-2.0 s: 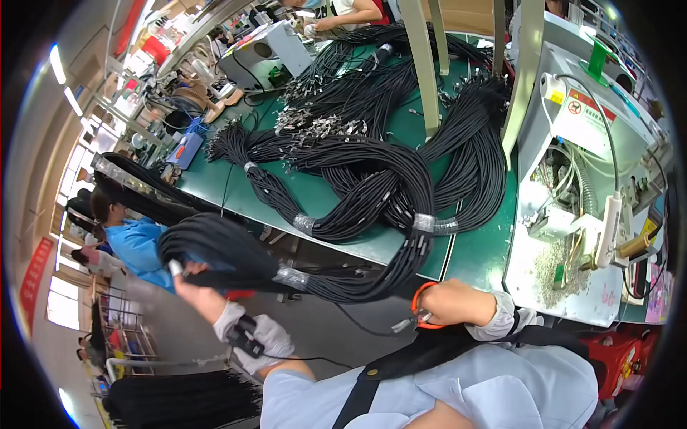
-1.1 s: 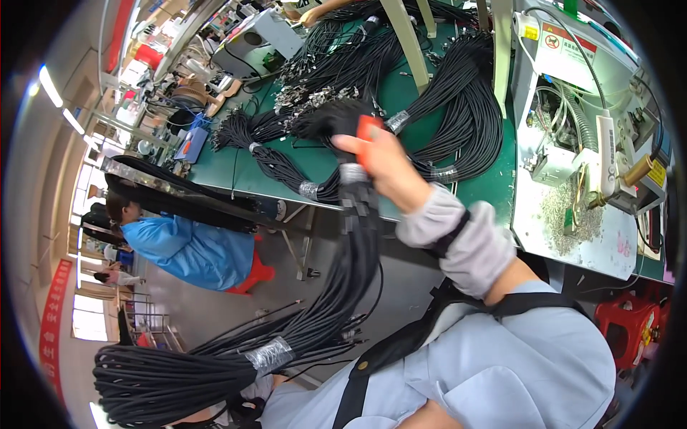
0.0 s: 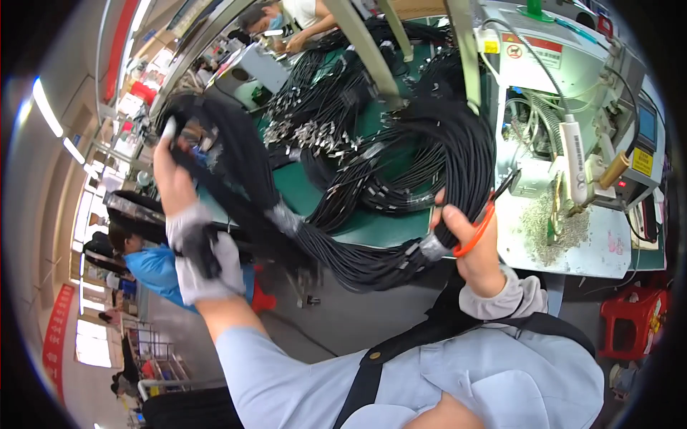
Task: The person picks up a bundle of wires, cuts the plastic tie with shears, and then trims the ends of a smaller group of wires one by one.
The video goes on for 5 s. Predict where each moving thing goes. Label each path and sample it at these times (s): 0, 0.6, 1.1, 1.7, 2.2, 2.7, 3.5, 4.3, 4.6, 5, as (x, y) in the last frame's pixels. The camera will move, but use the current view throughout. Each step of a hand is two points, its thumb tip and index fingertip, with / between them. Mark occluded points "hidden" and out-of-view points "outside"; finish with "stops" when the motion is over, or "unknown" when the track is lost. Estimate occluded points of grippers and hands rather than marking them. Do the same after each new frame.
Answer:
orange-handled shears: (481, 220) (437, 233) (412, 238) (450, 213) (453, 210) (444, 251) (498, 307) (430, 239) (424, 235) (423, 239)
large taped bundle of black cables: (360, 268) (377, 247) (373, 252) (386, 245) (367, 253) (361, 240) (345, 246) stops
small bunch of black cables with metal connectors: hidden hidden hidden hidden hidden hidden (431, 211) (368, 176) (296, 214) (296, 228)
left hand: (168, 134)/(176, 142) (391, 119)/(411, 163) (295, 64)/(371, 59) (413, 10)/(413, 16) (353, 145)/(329, 134) (350, 109)/(331, 100) (432, 220)/(421, 201) (352, 208)/(377, 206) (231, 171)/(242, 159) (207, 194)/(211, 183)
right hand: (447, 207)/(444, 180) (414, 218)/(418, 207) (393, 246)/(406, 225) (426, 209)/(422, 208) (433, 196)/(428, 203) (430, 242)/(420, 252) (479, 308)/(473, 314) (422, 242)/(412, 224) (419, 243)/(410, 224) (417, 247)/(414, 231)

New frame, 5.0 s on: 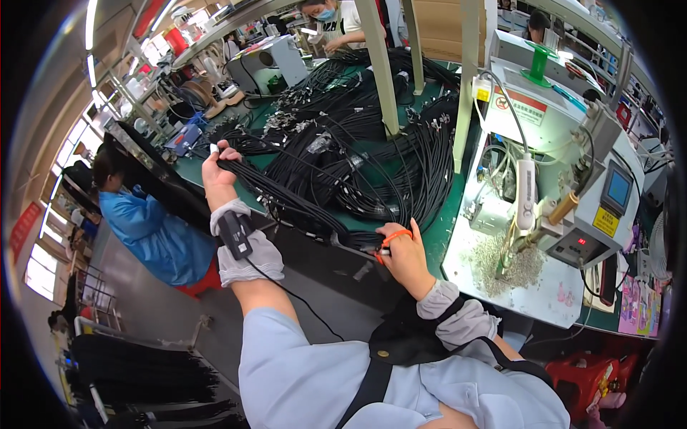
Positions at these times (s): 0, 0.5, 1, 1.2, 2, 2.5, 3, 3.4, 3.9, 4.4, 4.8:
orange-handled shears: (389, 246) (393, 230) (409, 321) (433, 297) (459, 320) (484, 329) (456, 335) (507, 342) (480, 327) (497, 314) (491, 330)
small bunch of black cables with metal connectors: (281, 199) (278, 242) (377, 264) (402, 259) (410, 272) (400, 266) (443, 279) (465, 307) (454, 300) (459, 289) (457, 291)
left hand: (214, 145)/(222, 137) (184, 231)/(181, 222) (381, 248)/(390, 233) (418, 274)/(425, 266) (440, 280)/(444, 270) (426, 262)/(435, 258) (463, 303)/(474, 300) (476, 320)/(481, 312) (471, 312)/(475, 303) (471, 306)/(474, 298) (464, 307)/(466, 295)
right hand: (381, 251)/(383, 236) (392, 231)/(397, 229) (392, 326)/(383, 317) (416, 296)/(418, 280) (447, 306)/(442, 297) (471, 313)/(462, 304) (452, 336)/(452, 329) (477, 342)/(496, 303) (468, 325)/(482, 296) (485, 303)/(488, 296) (485, 313)/(496, 303)

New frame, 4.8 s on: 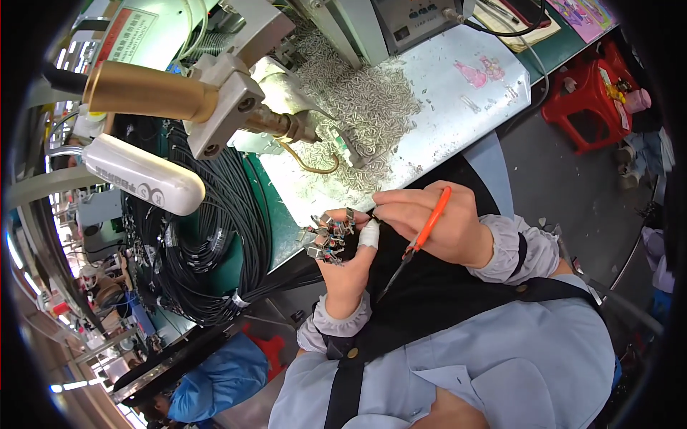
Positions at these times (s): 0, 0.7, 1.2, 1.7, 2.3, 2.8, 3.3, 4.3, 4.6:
orange-handled shears: (421, 234) (421, 237) (433, 219) (401, 226) (360, 129) (361, 135) (401, 147) (400, 219) (400, 189)
small bunch of black cables with metal connectors: (335, 238) (332, 228) (331, 229) (311, 233) (299, 170) (310, 169) (292, 201) (320, 248) (314, 236)
left hand: (371, 228)/(357, 216) (372, 230)/(368, 213) (371, 232)/(362, 213) (349, 221)/(343, 210) (319, 158)/(324, 153) (322, 159)/(328, 157) (328, 185)/(333, 179) (364, 222)/(346, 204) (358, 222)/(344, 210)
right hand: (395, 217)/(386, 205) (402, 215)/(395, 211) (387, 220)/(399, 206) (388, 241)/(412, 229) (344, 140)/(357, 146) (349, 143)/(355, 146) (382, 154)/(392, 148) (373, 210)/(373, 199) (365, 210)/(371, 206)

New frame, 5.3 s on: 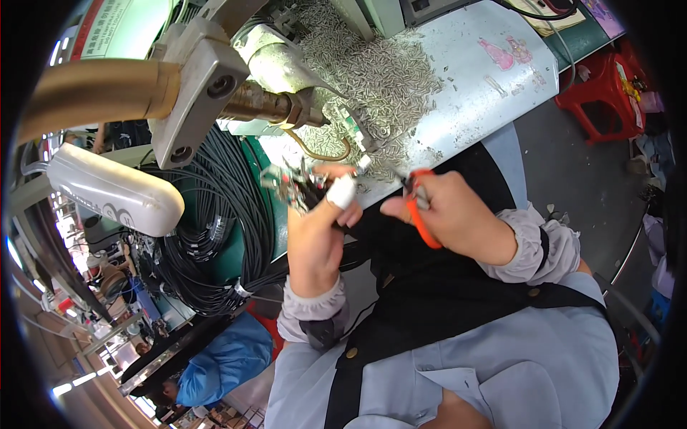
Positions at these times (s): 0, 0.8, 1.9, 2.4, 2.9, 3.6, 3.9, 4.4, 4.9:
orange-handled shears: (416, 202) (375, 120) (422, 178) (415, 182) (427, 225) (419, 225) (430, 207) (423, 239) (430, 212)
small bunch of black cables with metal connectors: (301, 190) (316, 154) (330, 223) (325, 221) (319, 228) (325, 225) (320, 227) (332, 234) (326, 239)
left hand: (345, 186)/(335, 171) (326, 145)/(334, 140) (378, 225)/(367, 210) (368, 220)/(355, 210) (367, 231)/(363, 209) (368, 224)/(374, 207) (366, 228)/(365, 212) (382, 230)/(373, 215) (382, 229)/(369, 215)
right hand: (391, 207)/(415, 206) (363, 126)/(367, 125) (391, 179)/(396, 176) (382, 203)/(387, 201) (403, 212)/(393, 205) (386, 207)/(384, 200) (391, 211)/(391, 202) (394, 213)/(394, 209) (400, 212)/(396, 205)

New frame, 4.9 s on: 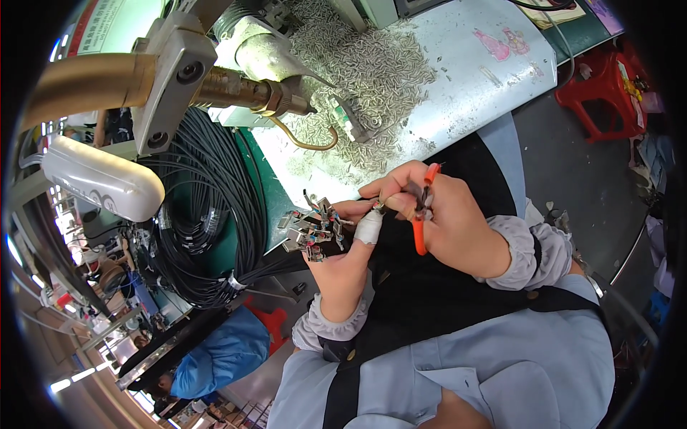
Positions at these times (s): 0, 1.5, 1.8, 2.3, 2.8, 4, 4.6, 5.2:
orange-handled shears: (423, 204) (401, 216) (416, 190) (362, 105) (361, 105) (420, 221) (412, 204) (384, 113)
small bunch of black cables with metal connectors: (317, 231) (296, 230) (291, 179) (293, 146) (291, 146) (310, 211) (299, 221) (291, 147)
left hand: (374, 221)/(360, 206) (348, 214)/(337, 203) (336, 177)/(332, 169) (318, 134)/(323, 129) (317, 132)/(321, 129) (356, 209)/(348, 190) (351, 210)/(340, 198) (323, 137)/(323, 130)
right hand: (392, 204)/(388, 197) (386, 234)/(421, 218) (395, 193)/(413, 196) (352, 113)/(359, 117) (351, 112)/(363, 117) (388, 200)/(382, 190) (390, 213)/(413, 199) (357, 124)/(382, 130)

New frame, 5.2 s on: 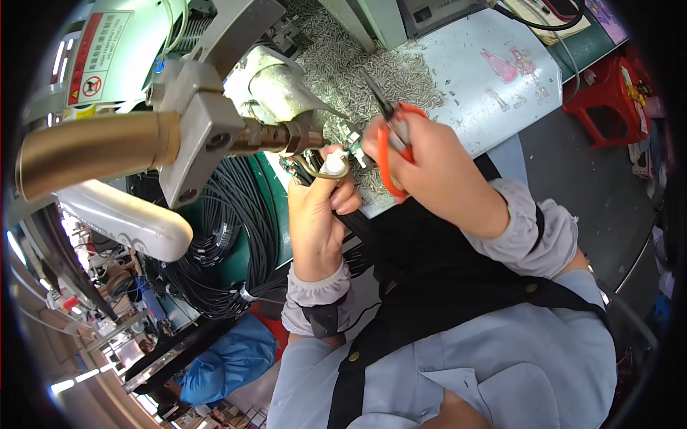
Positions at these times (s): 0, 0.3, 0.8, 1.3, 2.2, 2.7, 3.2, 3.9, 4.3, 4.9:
orange-handled shears: (394, 137) (374, 125) (379, 127) (409, 179) (423, 217) (421, 222) (416, 178) (378, 132) (418, 144) (416, 239)
small bunch of black cables with metal connectors: (304, 169) (307, 170) (301, 170) (347, 228) (333, 243) (306, 239) (301, 180) (317, 168) (301, 200) (330, 237)
left hand: (335, 159)/(335, 152) (328, 159)/(334, 152) (326, 165)/(339, 155) (382, 222)/(385, 207) (377, 220)/(361, 209) (366, 225)/(350, 213) (341, 174)/(336, 162) (330, 157)/(335, 153) (350, 188)/(351, 176) (371, 229)/(368, 204)
right hand: (369, 149)/(392, 154) (358, 138)/(375, 146) (363, 143)/(371, 145) (379, 195)/(382, 189) (394, 213)/(391, 202) (396, 230)/(417, 217) (389, 183)/(406, 186) (363, 140)/(371, 141) (392, 150)/(400, 150) (409, 217)/(389, 206)

